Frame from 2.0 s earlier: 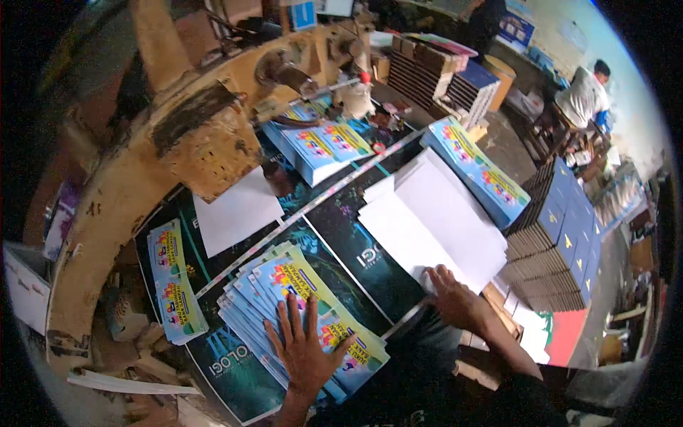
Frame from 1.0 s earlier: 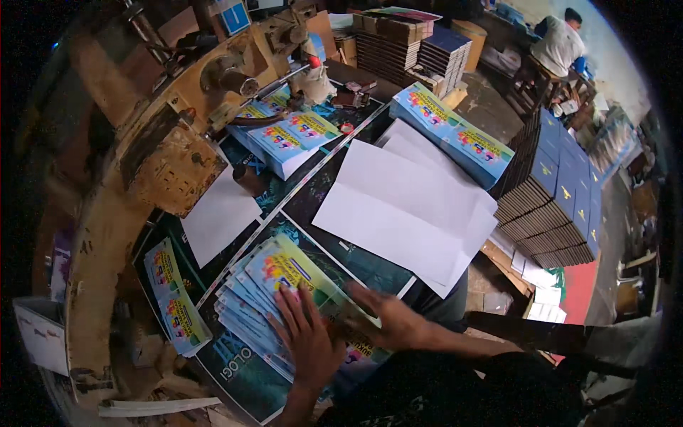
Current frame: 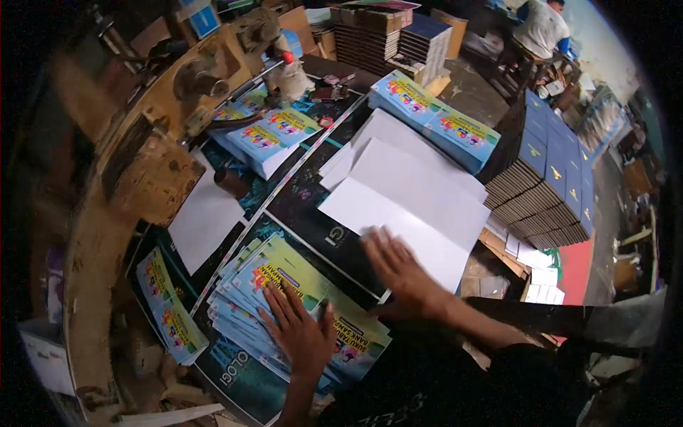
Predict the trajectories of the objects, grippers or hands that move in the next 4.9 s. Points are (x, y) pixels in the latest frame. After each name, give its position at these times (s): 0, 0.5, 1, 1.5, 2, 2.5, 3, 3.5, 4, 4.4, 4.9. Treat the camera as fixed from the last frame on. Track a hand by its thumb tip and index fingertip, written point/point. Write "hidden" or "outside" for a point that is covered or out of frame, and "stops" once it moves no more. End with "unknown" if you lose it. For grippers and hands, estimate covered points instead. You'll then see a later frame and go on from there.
booklet cover with white back: (406, 211) (319, 286) (312, 296) hidden hidden hidden hidden hidden hidden hidden hidden
booklet cover with white back: hidden (405, 185) (404, 187) (303, 286) (313, 292) (303, 293) hidden hidden hidden hidden hidden
booklet cover with white back: hidden hidden hidden hidden (266, 351) (263, 369) (296, 314) (309, 294) stops
left hand: (328, 307)/(285, 285) (324, 302)/(260, 275) (327, 300)/(280, 279) (314, 297)/(263, 277) (277, 316)/(232, 298) (247, 349)/(220, 357) (258, 294)/(233, 285) (289, 287)/(281, 264) (294, 291)/(290, 273) (295, 289)/(289, 271) (306, 278)/(282, 262)
right hand: (374, 305)/(368, 243) (363, 301)/(344, 268) (416, 271)/(411, 218) (373, 310)/(344, 276) (349, 342)/(322, 288) (335, 346)/(298, 295) (352, 342)/(319, 292) (327, 81)/(314, 23) (263, 16)/outside (267, 12)/outside (295, 22)/outside

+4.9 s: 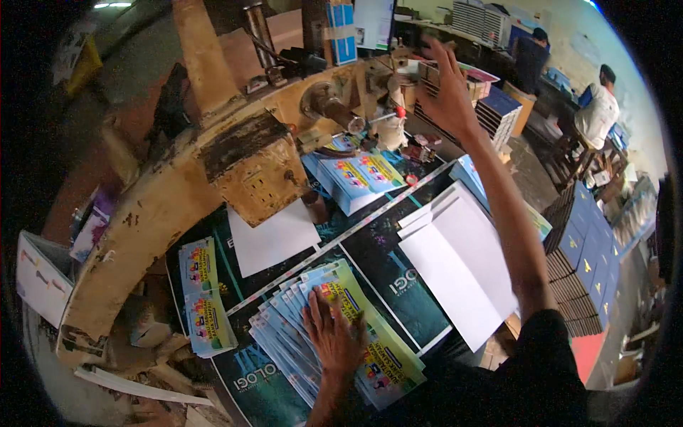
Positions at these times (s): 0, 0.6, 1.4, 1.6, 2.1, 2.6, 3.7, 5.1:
booklet cover with white back: (464, 269) (464, 266) (451, 265) (409, 291) (355, 333) (360, 331) (360, 331) hidden
left hand: (357, 316)/(341, 295) (360, 317)/(333, 295) (377, 344)/(346, 315) (374, 340)/(341, 310) (355, 333)/(328, 305) (339, 307)/(325, 283) (378, 337)/(356, 307) (321, 293)/(303, 265)
right hand: (420, 85)/(429, 42) (457, 327)/(459, 288) (463, 309)/(449, 280) (436, 322)/(426, 284) (373, 386)/(364, 351) (371, 388)/(361, 354) (457, 330)/(457, 291) (350, 373)/(348, 349)

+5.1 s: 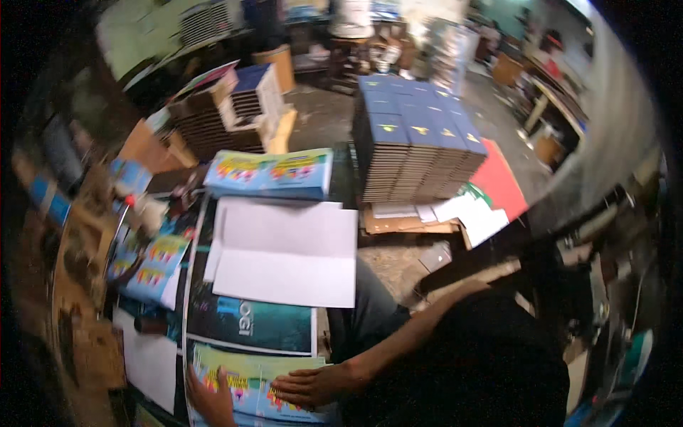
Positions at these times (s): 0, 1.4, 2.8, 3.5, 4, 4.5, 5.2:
booklet cover with white back: (286, 256) (244, 301) (259, 380) stops
booklet cover with white back: hidden (283, 247) (283, 247) (283, 247) (283, 247) (295, 249) (233, 313)
left hand: (221, 372)/(192, 364) (276, 380)/(239, 374) (279, 369)/(242, 370) (278, 373)/(242, 373) (276, 371)/(240, 371) (279, 377)/(245, 373) (263, 374)/(220, 376)
right hand: (302, 404)/(278, 391) (305, 336)/(263, 329) (61, 108)/(66, 95) (63, 109)/(72, 89) (124, 160)/(112, 126) (344, 298)/(319, 267) (301, 335)/(255, 328)

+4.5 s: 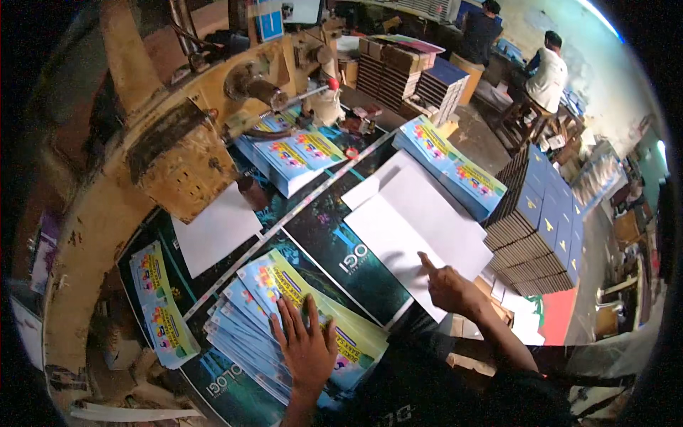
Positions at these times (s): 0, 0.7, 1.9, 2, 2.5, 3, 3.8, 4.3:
booklet cover with white back: (418, 237) (367, 248) (300, 327) (304, 323) (304, 323) hidden hidden hidden
booklet cover with white back: hidden (433, 236) (433, 236) (433, 236) (430, 237) (310, 313) (311, 326) hidden
booklet cover with white back: hidden hidden hidden hidden hidden (429, 240) (428, 242) (326, 319)
left hand: (331, 325)/(304, 300) (329, 314)/(286, 286) (263, 311)/(242, 287) (303, 328)/(282, 298) unknown
right hand: (423, 303)/(424, 265) (405, 307)/(378, 274) (338, 372)/(310, 354) (342, 371)/(313, 351) (405, 300)/(407, 261) (344, 338)/(325, 308) (418, 293)/(419, 259) (351, 310)/(342, 288)

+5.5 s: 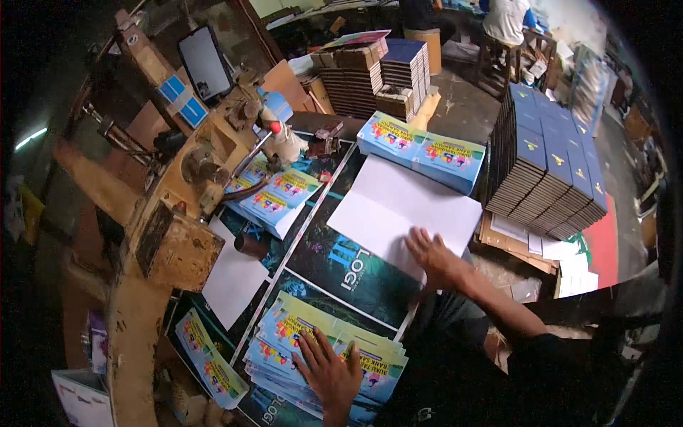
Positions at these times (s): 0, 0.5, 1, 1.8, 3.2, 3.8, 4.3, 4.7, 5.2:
booklet cover with white back: (406, 216) (410, 236) (329, 337) hidden hidden hidden hidden hidden hidden
booklet cover with white back: hidden hidden (409, 238) (333, 336) hidden hidden hidden hidden hidden
booklet cover with white back: hidden hidden hidden hidden (402, 234) (334, 334) (334, 334) hidden hidden
booklet cover with white back: hidden hidden hidden hidden hidden (399, 239) (381, 241) (337, 331) (337, 331)
booklet cover with white back: hidden hidden hidden hidden hidden hidden hidden (404, 233) (389, 226)
left hand: (355, 348)/(315, 333) (350, 350)/(313, 334) (342, 347)/(296, 332) (342, 340)/(294, 326) (362, 337)/(318, 324) (360, 338)/(325, 320) (362, 339)/(318, 322) (360, 338)/(320, 320) (351, 338)/(315, 323)
right hand: (414, 299)/(405, 237) (425, 306)/(404, 267) (374, 358)/(360, 331) (381, 356)/(360, 329) (444, 291)/(418, 265) (404, 341)/(389, 306) (429, 304)/(399, 278) (396, 336)/(384, 306) (435, 289)/(415, 259)

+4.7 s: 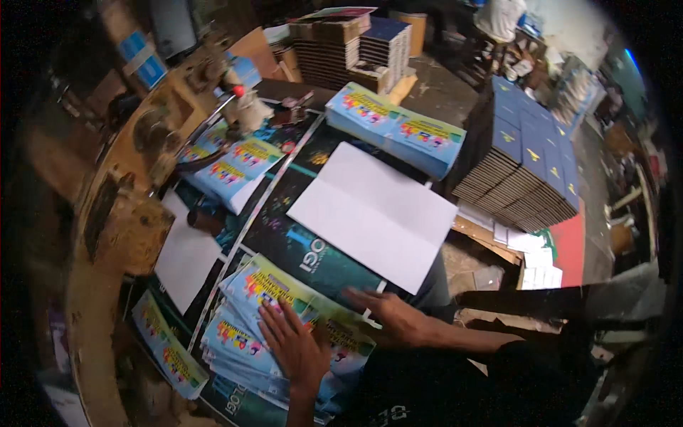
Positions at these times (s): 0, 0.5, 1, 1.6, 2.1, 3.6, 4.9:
fanned stack of blue booklet covers: (286, 336) (286, 336) (286, 336) (286, 336) (286, 336) (280, 346) (292, 321)
booklet cover with white back: (372, 213) (357, 204) (298, 304) (302, 304) (364, 228) (306, 310) hidden
left hand: (322, 323)/(280, 303) (312, 323)/(274, 306) (312, 319)/(271, 296) (306, 313)/(264, 295) (328, 314)/(287, 295) (250, 298)/(224, 286) (316, 338)/(279, 331)
right hand: (361, 323)/(348, 291) (404, 276)/(384, 242) (346, 339)/(340, 328) (345, 331)/(339, 329) (418, 271)/(414, 244) (341, 363)/(307, 331) (310, 289)/(312, 271)

